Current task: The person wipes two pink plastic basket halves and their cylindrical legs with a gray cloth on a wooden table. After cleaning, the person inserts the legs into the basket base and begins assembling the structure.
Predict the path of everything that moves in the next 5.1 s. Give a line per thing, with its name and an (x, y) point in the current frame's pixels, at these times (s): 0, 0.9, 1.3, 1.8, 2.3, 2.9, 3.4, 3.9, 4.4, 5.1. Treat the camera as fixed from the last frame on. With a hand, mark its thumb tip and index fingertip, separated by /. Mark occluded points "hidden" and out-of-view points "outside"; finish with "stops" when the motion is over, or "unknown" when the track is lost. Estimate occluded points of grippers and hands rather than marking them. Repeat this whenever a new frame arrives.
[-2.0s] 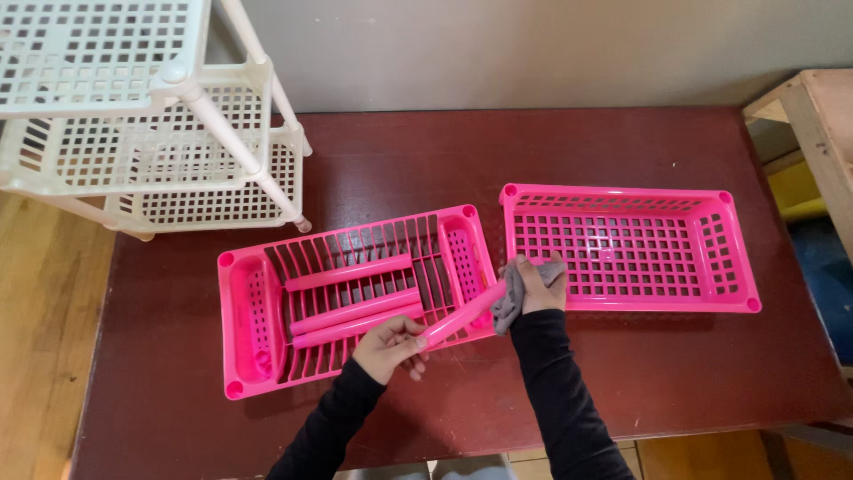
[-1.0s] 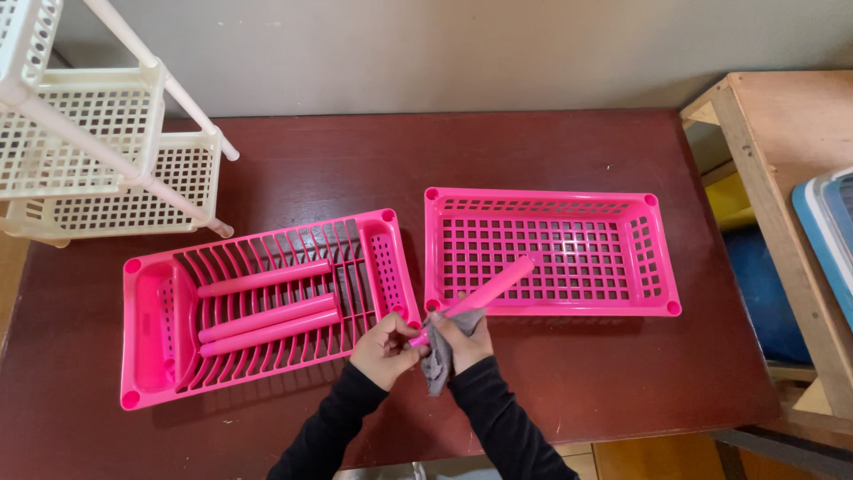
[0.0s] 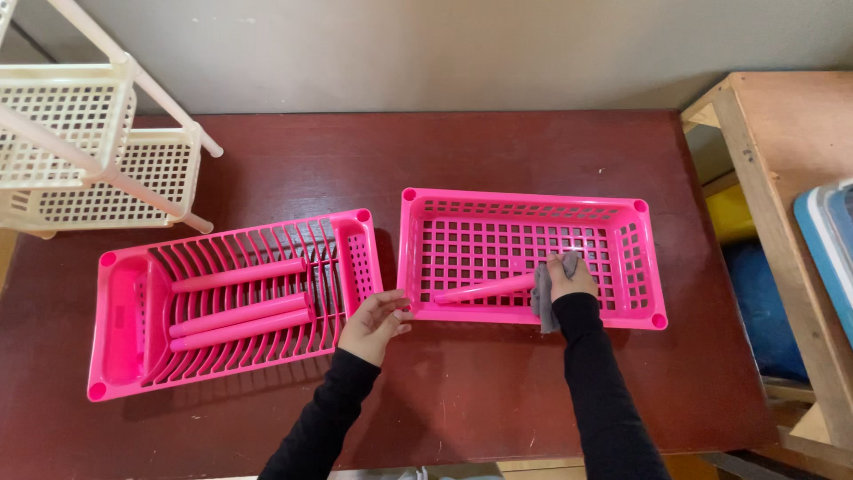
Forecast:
gray cloth: (546, 289) (502, 264) (361, 281) (266, 291) (278, 276) (280, 297) (268, 300) (281, 304) (294, 308) (330, 273)
pink cylindrical leg: (496, 287) (469, 274) (483, 277) stops
pink cylindrical leg: (240, 276) (253, 277) (271, 278) (282, 250) (277, 248) (291, 256) (289, 263) (292, 271) (305, 275) (304, 283)
left hand: (397, 314)/(400, 294) (200, 306)/(196, 271) (214, 305)/(224, 281) (238, 309)/(246, 290) (241, 317)/(246, 304) (245, 314)/(252, 311) (247, 310)/(247, 316) (246, 313)/(243, 317) (245, 324)/(241, 327) (244, 328)/(236, 328)
right hand: (551, 258)/(560, 262) (509, 236)/(541, 232) (387, 254)/(367, 253) (271, 287)/(280, 267) (271, 267)/(293, 254) (264, 287)/(293, 270) (249, 289)/(275, 273) (272, 289)/(297, 273) (281, 295)/(312, 282) (317, 260)/(330, 258)

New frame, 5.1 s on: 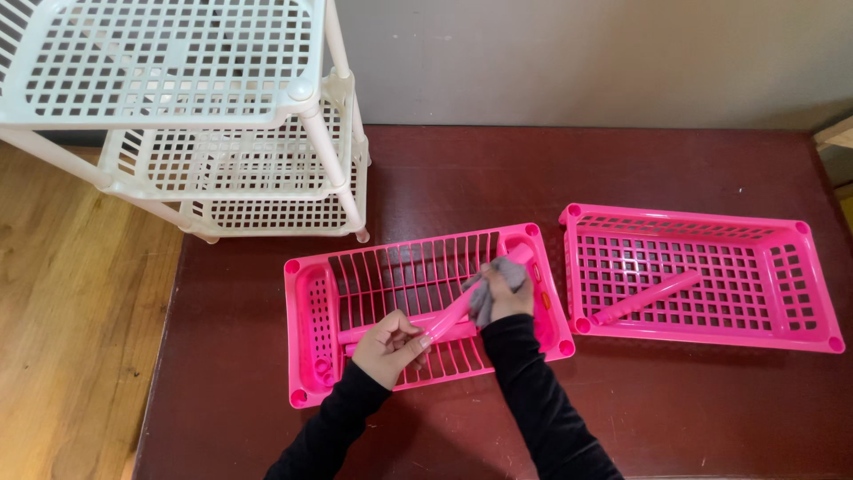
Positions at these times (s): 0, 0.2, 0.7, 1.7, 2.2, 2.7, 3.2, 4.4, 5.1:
gray cloth: (493, 287) (472, 303) (469, 305) (509, 287) (500, 283) (501, 283) (500, 285) (504, 303) (502, 299)
left hand: (424, 339)/(414, 339) (427, 334)/(418, 335) (427, 332)/(419, 332) (426, 340)/(416, 327) (430, 342)/(425, 325) (430, 342)/(413, 312) (433, 346)/(423, 319) (425, 349)/(422, 331) (424, 355)/(420, 330)
right hand: (483, 274)/(488, 272) (456, 292)/(469, 284) (455, 292)/(471, 280) (510, 262)/(509, 264) (490, 264)/(499, 264) (493, 267)/(515, 265) (494, 268)/(509, 263) (498, 283)/(506, 283) (496, 281)/(503, 282)

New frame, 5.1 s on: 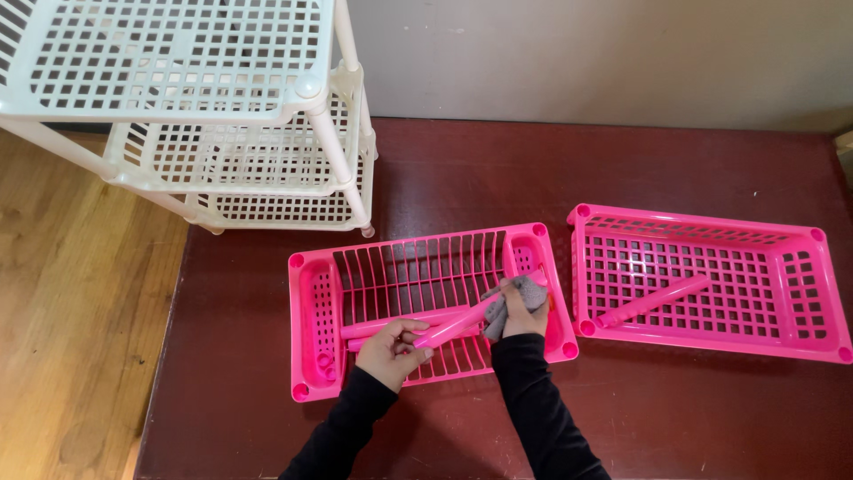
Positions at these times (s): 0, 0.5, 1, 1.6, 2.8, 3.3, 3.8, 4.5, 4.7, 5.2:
gray cloth: (510, 301) (512, 298) (511, 300) (502, 301) (480, 314) (513, 306) (517, 314) (496, 330) (535, 299) (526, 298)
pink cylindrical leg: (480, 312) (477, 307) (479, 310) (483, 306) (496, 289) (509, 302) (519, 303) (511, 294) stops
left hand: (430, 355)/(426, 329) (426, 347)/(418, 334) (426, 351)/(420, 337) (425, 349)/(425, 332) (446, 346)/(444, 326) (461, 350)/(458, 331) (473, 353)/(469, 336) (476, 357)/(468, 338) (470, 356)/(466, 340) (462, 348)/(459, 333)
right hand: (504, 283)/(512, 284) (510, 279)/(518, 280) (509, 278)/(526, 278) (499, 280)/(515, 279) (470, 297)/(490, 282) (507, 290)/(519, 284) (509, 299)/(519, 293) (492, 308)/(498, 296) (533, 274)/(531, 276) (524, 277)/(525, 273)

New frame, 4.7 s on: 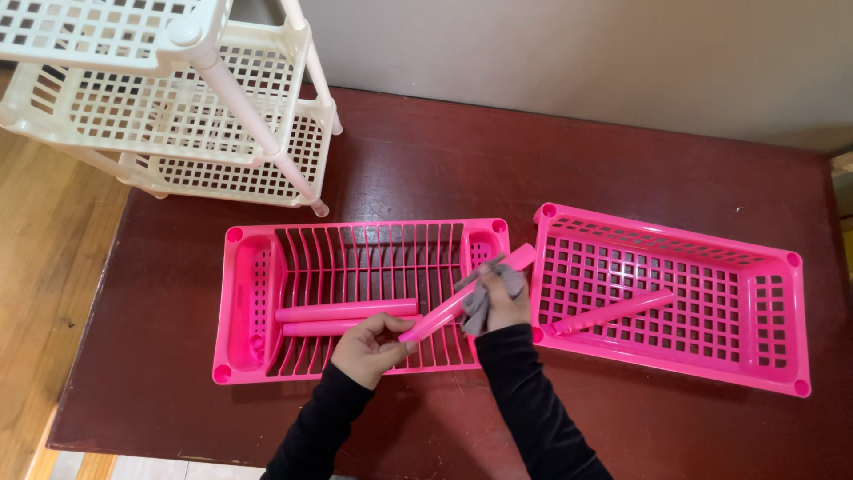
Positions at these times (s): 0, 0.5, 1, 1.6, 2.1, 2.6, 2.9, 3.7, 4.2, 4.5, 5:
gray cloth: (486, 295) (478, 293) (459, 303) (465, 295) (451, 303) (426, 319) (466, 297) (430, 307) (425, 312) (463, 289) (480, 283)
pink cylindrical leg: (467, 296) (465, 290) (461, 287) (455, 292) (450, 291) (448, 276) (457, 295) (448, 279) (444, 279) (448, 294) (455, 294)
left hand: (411, 347)/(410, 330) (405, 338)/(405, 322) (406, 341)/(406, 325) (400, 343)/(400, 326) (401, 348)/(399, 327) (393, 330)/(381, 327) (397, 338)/(376, 332) (404, 342)/(379, 334) (400, 344)/(378, 333) (402, 347)/(381, 335) (402, 349)/(385, 338)
right hand: (487, 269)/(486, 270) (479, 270)/(481, 266) (450, 285)/(461, 277) (457, 276)/(469, 268) (442, 282)/(461, 273) (418, 303)/(434, 273) (460, 270)/(460, 267) (419, 290)/(443, 277) (411, 296)/(438, 279) (449, 269)/(462, 269) (473, 257)/(482, 254)

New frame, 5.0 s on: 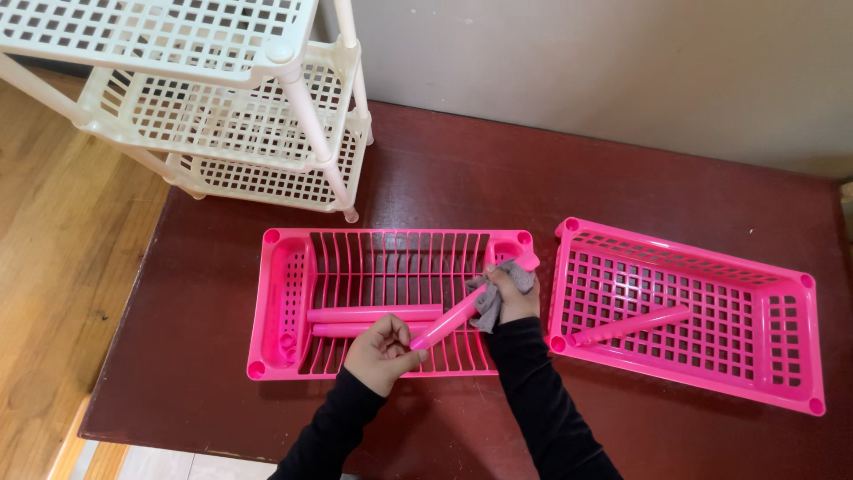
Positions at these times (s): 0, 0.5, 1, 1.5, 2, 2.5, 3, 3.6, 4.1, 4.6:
gray cloth: (497, 292) (502, 287) (501, 285) (490, 291) (497, 292) (484, 304) (474, 302) (486, 294) (479, 301) (468, 306)
left hand: (420, 355)/(403, 344) (404, 346)/(395, 341) (406, 348)/(392, 338) (410, 348)/(395, 340) (404, 340)/(394, 332) (408, 342)/(394, 336) (407, 340)/(394, 336) (401, 341)/(387, 337) (400, 344)/(386, 339) (409, 343)/(395, 339)
right hand: (490, 267)/(498, 265) (496, 262)/(503, 261) (494, 263)/(498, 263) (486, 269)/(498, 265) (494, 275)/(502, 269) (479, 284)/(493, 280) (468, 283)/(508, 267) (481, 279)/(521, 264) (473, 282)/(505, 267) (457, 290)/(484, 272)

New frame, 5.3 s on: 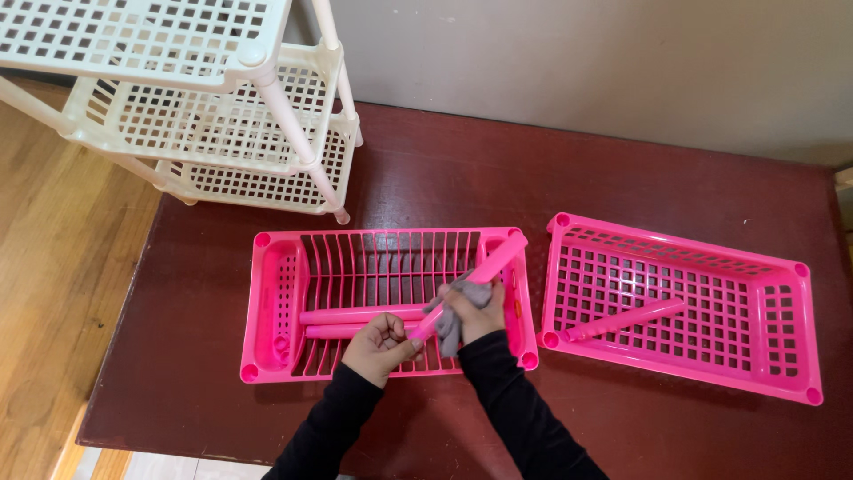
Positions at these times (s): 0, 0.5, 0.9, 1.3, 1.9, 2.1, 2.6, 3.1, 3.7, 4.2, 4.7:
gray cloth: (458, 308) (454, 313) (438, 327) (502, 289) (502, 283) (444, 322) (442, 322) (449, 323) (471, 311) (532, 283) (450, 325)
pink cylindrical leg: (467, 289) (466, 289) (465, 292) (466, 298) (466, 297) (466, 291) (467, 287) (472, 284) (479, 295) (485, 310) (475, 289)
left hand: (413, 343)/(400, 335) (410, 339)/(392, 334) (412, 341)/(396, 336) (401, 336)/(398, 317) (405, 346)/(385, 336) (415, 346)/(395, 335) (420, 348)/(402, 339) (413, 333)/(400, 332) (426, 352)/(399, 345) (419, 353)/(391, 352) (429, 347)/(400, 346)
right hand: (448, 293)/(475, 275) (446, 290)/(470, 278) (428, 300)/(456, 285) (504, 264)/(535, 257) (499, 262)/(520, 257) (436, 295)/(463, 284) (431, 296)/(460, 283) (439, 301)/(450, 289) (468, 283)/(477, 287) (530, 260)/(546, 244) (443, 300)/(448, 286)

